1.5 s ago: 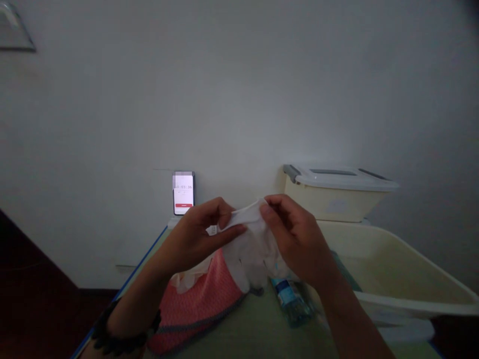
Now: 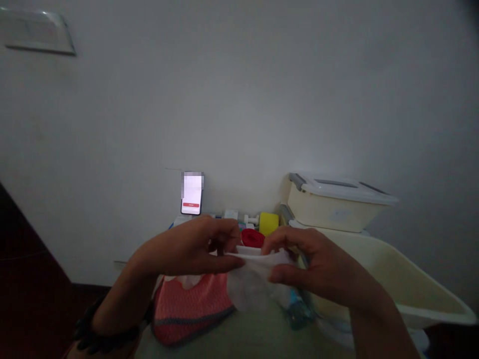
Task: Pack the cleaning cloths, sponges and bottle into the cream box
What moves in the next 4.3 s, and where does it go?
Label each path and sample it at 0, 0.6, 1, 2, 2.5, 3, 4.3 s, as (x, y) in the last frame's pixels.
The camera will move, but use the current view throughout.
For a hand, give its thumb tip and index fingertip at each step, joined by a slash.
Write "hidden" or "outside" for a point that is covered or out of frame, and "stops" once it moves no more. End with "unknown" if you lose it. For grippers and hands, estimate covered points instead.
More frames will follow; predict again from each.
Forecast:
white glove: (256, 279) (259, 265) (273, 297) (262, 241) (254, 244) (255, 237) (296, 240)
left hand: (241, 262)/(224, 260) (249, 251)/(236, 241) (254, 254)/(236, 251) (255, 222)/(247, 205) (248, 198)/(236, 198) (253, 201)/(246, 201) (256, 247)/(273, 229)
right hand: (265, 273)/(264, 261) (268, 254)/(273, 246) (316, 242)/(307, 247) (273, 219)/(281, 209) (267, 218)/(260, 223) (267, 214)/(260, 213) (296, 209)/(292, 212)

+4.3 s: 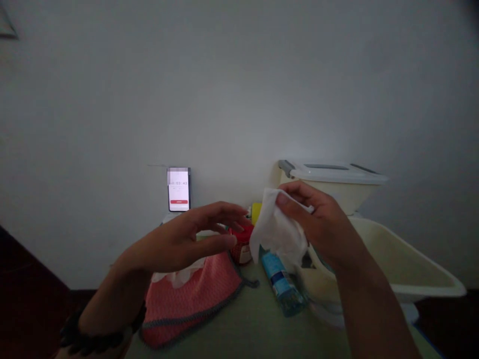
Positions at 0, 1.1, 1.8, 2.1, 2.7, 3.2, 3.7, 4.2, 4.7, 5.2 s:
white glove: (278, 229) (243, 257) (237, 267) (228, 300) (228, 242) (236, 226) (236, 232) (240, 254) (229, 264) (228, 250)
left hand: (235, 241)/(254, 220) (229, 230)/(235, 226) (214, 248)/(204, 247) (210, 262)/(197, 254) (220, 209)/(208, 197) (237, 213)/(230, 188) (234, 222)/(233, 207) (238, 223)/(237, 219) (246, 244)/(239, 215) (249, 267)/(241, 259)
right hand: (277, 196)/(274, 200) (256, 230)/(267, 224) (265, 230)/(267, 241) (272, 234)/(267, 242) (255, 209)/(262, 193) (240, 216)/(252, 212) (241, 225)/(247, 215) (243, 231)/(249, 217) (240, 228)/(250, 219) (261, 198)/(270, 199)

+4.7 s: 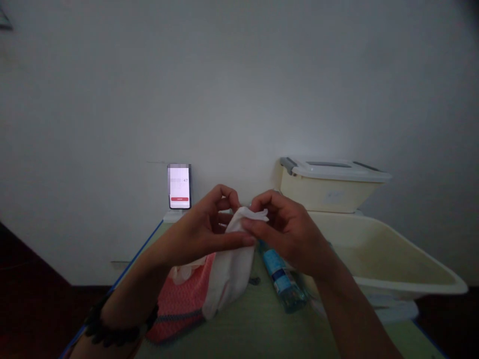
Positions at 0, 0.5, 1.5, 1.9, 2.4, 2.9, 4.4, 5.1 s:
white glove: (232, 261) (230, 248) (248, 236) (243, 230) (242, 232) (245, 241) (232, 212) (236, 224)
left hand: (249, 241)/(242, 213) (251, 264)/(243, 257) (258, 250)/(259, 243) (255, 236)/(253, 248) (249, 229)/(251, 241) (249, 223)/(250, 233) (235, 205)/(247, 195) (244, 215)/(253, 210)
right hand: (243, 225)/(253, 217) (264, 195)/(273, 197) (254, 205)/(261, 203) (260, 202)/(266, 198) (261, 206)/(263, 202) (254, 218)/(253, 213) (248, 224)/(244, 219) (251, 211)/(250, 199)

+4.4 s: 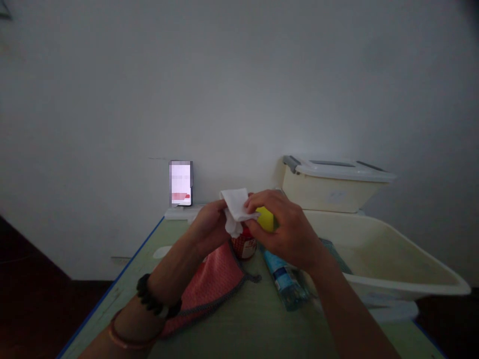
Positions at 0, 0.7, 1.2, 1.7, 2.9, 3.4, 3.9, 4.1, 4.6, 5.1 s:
white glove: (236, 209) (240, 222) (263, 218) (263, 220) (248, 216) (252, 219) (248, 209) (248, 213) (247, 210) (261, 203)
left hand: (238, 202)/(251, 192) (248, 213)/(257, 208) (255, 230)/(249, 238) (249, 236)/(253, 228) (248, 214)/(250, 207) (255, 235)/(258, 229) (249, 228)/(257, 228) (250, 234)/(258, 230) (249, 229)/(256, 229) (248, 207)/(241, 206)
right hand: (252, 221)/(248, 216) (255, 208)/(254, 196) (269, 198)/(271, 200) (270, 195)/(272, 195) (255, 215)/(267, 210) (258, 204)/(273, 205) (258, 220)/(263, 205) (262, 216)/(260, 210) (262, 218)/(256, 209) (271, 196)/(272, 197)

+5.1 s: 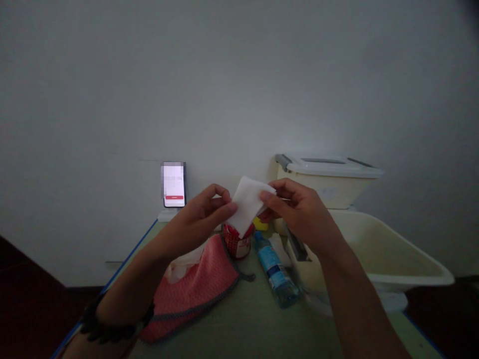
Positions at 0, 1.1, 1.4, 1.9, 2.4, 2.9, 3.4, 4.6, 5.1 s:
white glove: (249, 202) (241, 215) (240, 225) (242, 218) (267, 196) (334, 187) (352, 230) (342, 236) (343, 247)
left hand: (237, 207)/(229, 206) (237, 218)/(227, 213) (242, 238)/(247, 234) (248, 235)/(250, 222) (263, 220)/(262, 203) (325, 210)/(317, 202) (323, 215)/(319, 216) (329, 228)/(327, 233) (330, 228)/(327, 234)
right hand: (258, 195)/(261, 196) (260, 205)/(262, 204) (254, 210)/(259, 208) (251, 202)/(257, 193) (264, 204)/(263, 198) (326, 197)/(315, 191) (354, 233)/(339, 225) (348, 240)/(336, 234) (338, 245)/(337, 242)

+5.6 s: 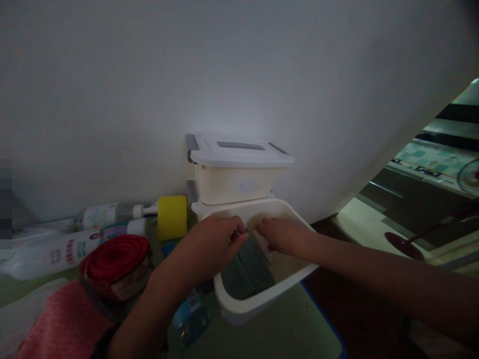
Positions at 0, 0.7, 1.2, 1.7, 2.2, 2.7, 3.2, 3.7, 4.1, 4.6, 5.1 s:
red cloth roll with label: (117, 268) (117, 268) (117, 268) (117, 268) (117, 268) (119, 273) outside (97, 242) (129, 263) (142, 257) (142, 257)
blue cleaner bottle: (189, 313) (189, 313) (189, 313) (189, 313) (189, 313) (156, 316) (188, 285) stops
crumpled white glove: (188, 269) (188, 269) (188, 269) (188, 269) (188, 269) (178, 263) (137, 263) (128, 290) (113, 327) (110, 335) (101, 347)
thin white glove: hidden hidden hidden hidden hidden hidden hidden hidden hidden (103, 292) (61, 263)
left hand: (244, 236)/(243, 239) (244, 236)/(242, 242) (205, 241)/(211, 238) outside/(10, 295) (34, 305)/(59, 279) (121, 299)/(94, 249) outside (108, 260)/(85, 204) (124, 284)/(123, 236) (100, 282)/(99, 288) (34, 256)/(38, 227)

